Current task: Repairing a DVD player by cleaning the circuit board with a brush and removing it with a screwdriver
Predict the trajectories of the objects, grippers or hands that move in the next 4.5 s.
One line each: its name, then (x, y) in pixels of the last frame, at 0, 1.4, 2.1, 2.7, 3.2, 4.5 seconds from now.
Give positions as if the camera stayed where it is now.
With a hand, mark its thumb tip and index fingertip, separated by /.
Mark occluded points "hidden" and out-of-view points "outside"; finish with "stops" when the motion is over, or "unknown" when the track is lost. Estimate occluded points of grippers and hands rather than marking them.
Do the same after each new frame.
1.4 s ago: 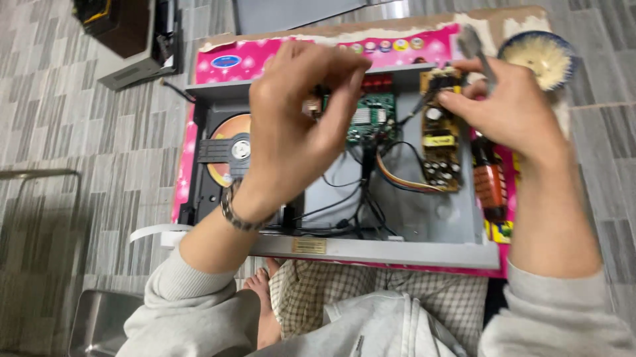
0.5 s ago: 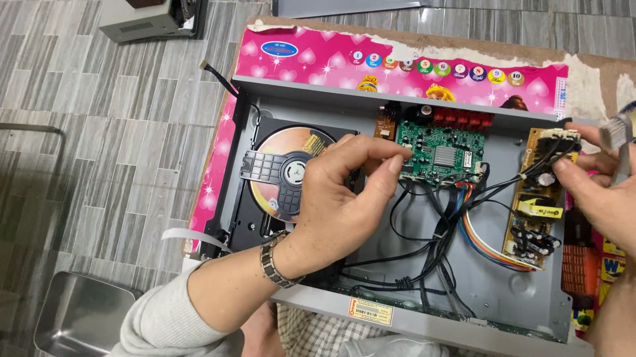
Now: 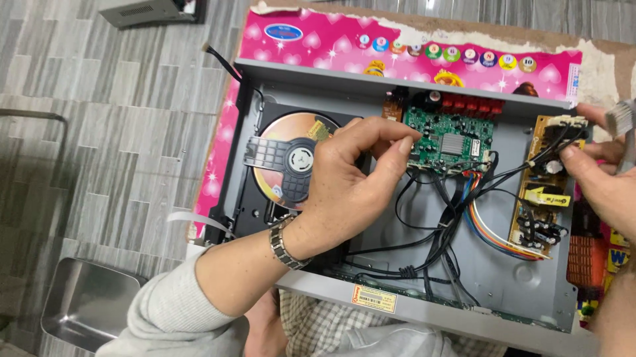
brown power supply circuit board: (548, 186) (544, 186) (521, 190) (567, 190) (538, 197) (534, 195)
grey toothbrush: (628, 144) (608, 118) outside outside (607, 129) (588, 130)
left hand: (402, 150)/(412, 140) (546, 196)/(534, 134) (516, 177)/(507, 151) (546, 171)/(565, 140) (535, 166)/(530, 145) (531, 178)/(540, 147)
right hand: (570, 156)/(585, 110) (569, 144)/(571, 114) (602, 157)/(588, 144) (622, 162)/(614, 127) (583, 171)/(589, 144) (569, 163)/(569, 141)

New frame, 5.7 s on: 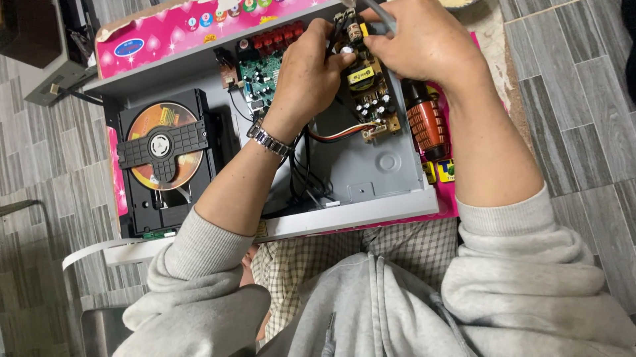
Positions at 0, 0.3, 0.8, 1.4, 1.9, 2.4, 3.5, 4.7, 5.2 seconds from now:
brown power supply circuit board: (365, 75) (366, 77) (367, 80) (367, 82) (367, 83) (369, 85) (378, 88) (362, 93) (364, 91)
grey toothbrush: (381, 14) (381, 17) (382, 20) (380, 22) (376, 25) (382, 23) (394, 22) outside (386, 47)
left hand: (347, 58)/(331, 37) (348, 59)/(332, 40) (351, 62)/(333, 40) (352, 65)/(335, 40) (352, 69)/(339, 46) (353, 72)/(341, 51) (362, 77)/(354, 54) (353, 84)/(339, 54) (355, 80)/(344, 55)
right hand: (378, 44)/(371, 21) (378, 46)/(371, 24) (378, 50)/(371, 22) (380, 52)/(374, 38) (389, 56)/(376, 51) (394, 50)/(377, 38) (400, 47)/(388, 37) (399, 22)/(387, 25) (393, 48)/(370, 39)

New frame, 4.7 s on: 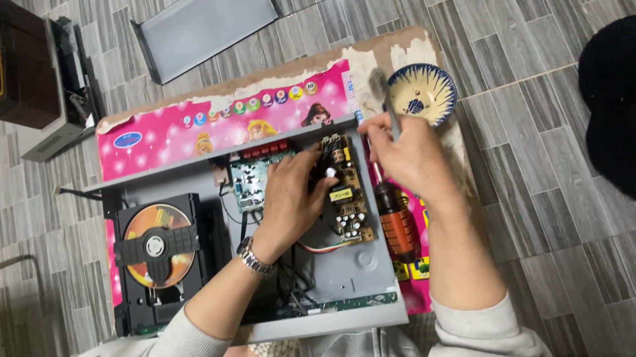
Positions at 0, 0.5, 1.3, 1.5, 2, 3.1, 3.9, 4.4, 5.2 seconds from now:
grey toothbrush: (391, 111) (361, 138) (330, 151) (335, 148) (326, 153) (339, 157) (342, 157) (371, 129) (378, 107)
left hand: (335, 182)/(321, 153) (337, 179)/(325, 156) (310, 187)/(313, 162) (312, 187)/(313, 162) (313, 187)/(315, 167) (337, 242)/(340, 150) (340, 244)/(339, 147) (341, 247)/(340, 147) (341, 240)/(343, 142)
right hand: (376, 131)/(365, 129) (372, 150)/(350, 136) (373, 158)/(356, 144) (376, 158)/(364, 145) (374, 161)/(355, 147) (376, 154)/(355, 140) (371, 153)/(348, 135) (385, 133)/(366, 126) (383, 125)/(384, 109)

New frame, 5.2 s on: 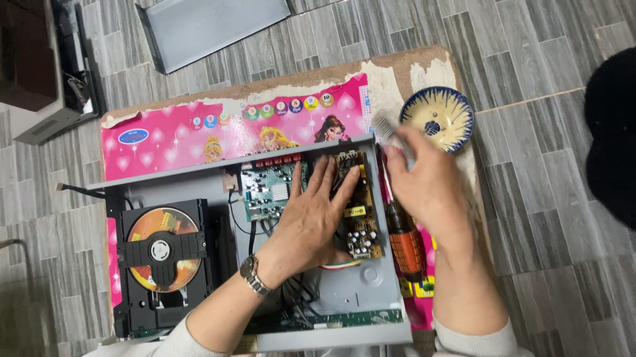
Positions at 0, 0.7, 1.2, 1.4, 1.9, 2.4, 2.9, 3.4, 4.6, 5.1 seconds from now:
brown power supply circuit board: (356, 206) (356, 218) (351, 218) (350, 226) (367, 197) (371, 202) (374, 198) (374, 195) (370, 198) (372, 206)
grey toothbrush: (403, 146) (421, 211) (438, 230) stops
orange and black screwdriver: (403, 241) (403, 241) (403, 241) (403, 241) (403, 241) (403, 241) (403, 241) (403, 241) (401, 256) (508, 258)
left hand: (343, 264)/(353, 165) (345, 273)/(350, 176) (345, 261)/(347, 176) (338, 236)/(350, 183) (355, 230)/(359, 160) (362, 237)/(361, 162) (365, 227)/(361, 159) (370, 242)/(364, 156) (366, 238)/(361, 160) (366, 235)/(363, 168)
right hand: (397, 151)/(397, 133) (419, 233)/(427, 195) (444, 194)/(441, 179) (446, 131)/(446, 123) (458, 113)/(469, 118) (410, 263)/(414, 262) (393, 257)/(398, 254) (392, 254)/(405, 251) (426, 301)/(413, 283) (569, 269)/(593, 276)

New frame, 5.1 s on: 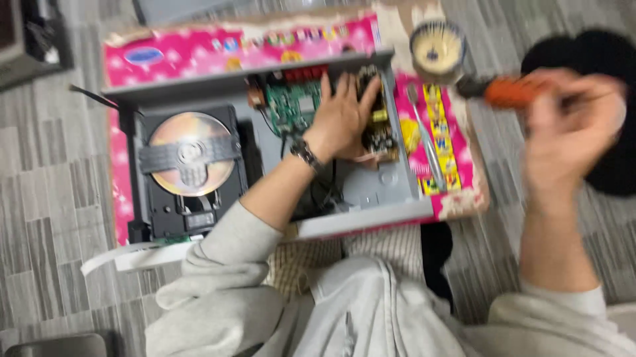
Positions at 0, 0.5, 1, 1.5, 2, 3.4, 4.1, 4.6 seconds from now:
brown power supply circuit board: (377, 115) (382, 108) (383, 107) (383, 106) (385, 103) (381, 95) (401, 99) (404, 99)
orange and black screwdriver: (502, 91) (508, 123) (495, 120) (484, 119) (495, 110) hidden (525, 116) (529, 112)
left hand: (368, 149)/(372, 74) (373, 156)/(378, 66) (374, 152)/(378, 66) (373, 156)/(378, 65) (374, 156)/(381, 61) (370, 146)/(382, 54) (392, 146)/(416, 127) (393, 147)/(418, 128)
right hand: (541, 97)/(560, 89) (548, 107)/(560, 93) (534, 108)/(548, 91) (514, 117)/(535, 91) (496, 116)/(515, 77) unknown

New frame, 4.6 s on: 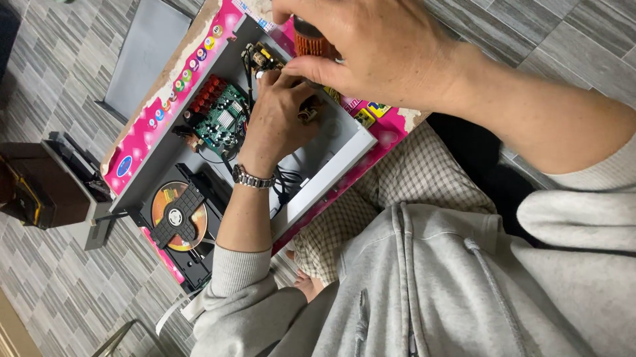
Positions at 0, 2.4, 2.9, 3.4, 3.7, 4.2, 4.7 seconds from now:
orange and black screwdriver: (314, 42) hidden hidden (294, 57) (294, 58) (292, 63) (290, 72)
left hand: (311, 126)/(318, 92) (297, 113)/(311, 90) (298, 114)/(310, 95) (298, 115)/(309, 95) (299, 116)/(309, 97) (297, 117)/(308, 95) (299, 123)/(310, 99)

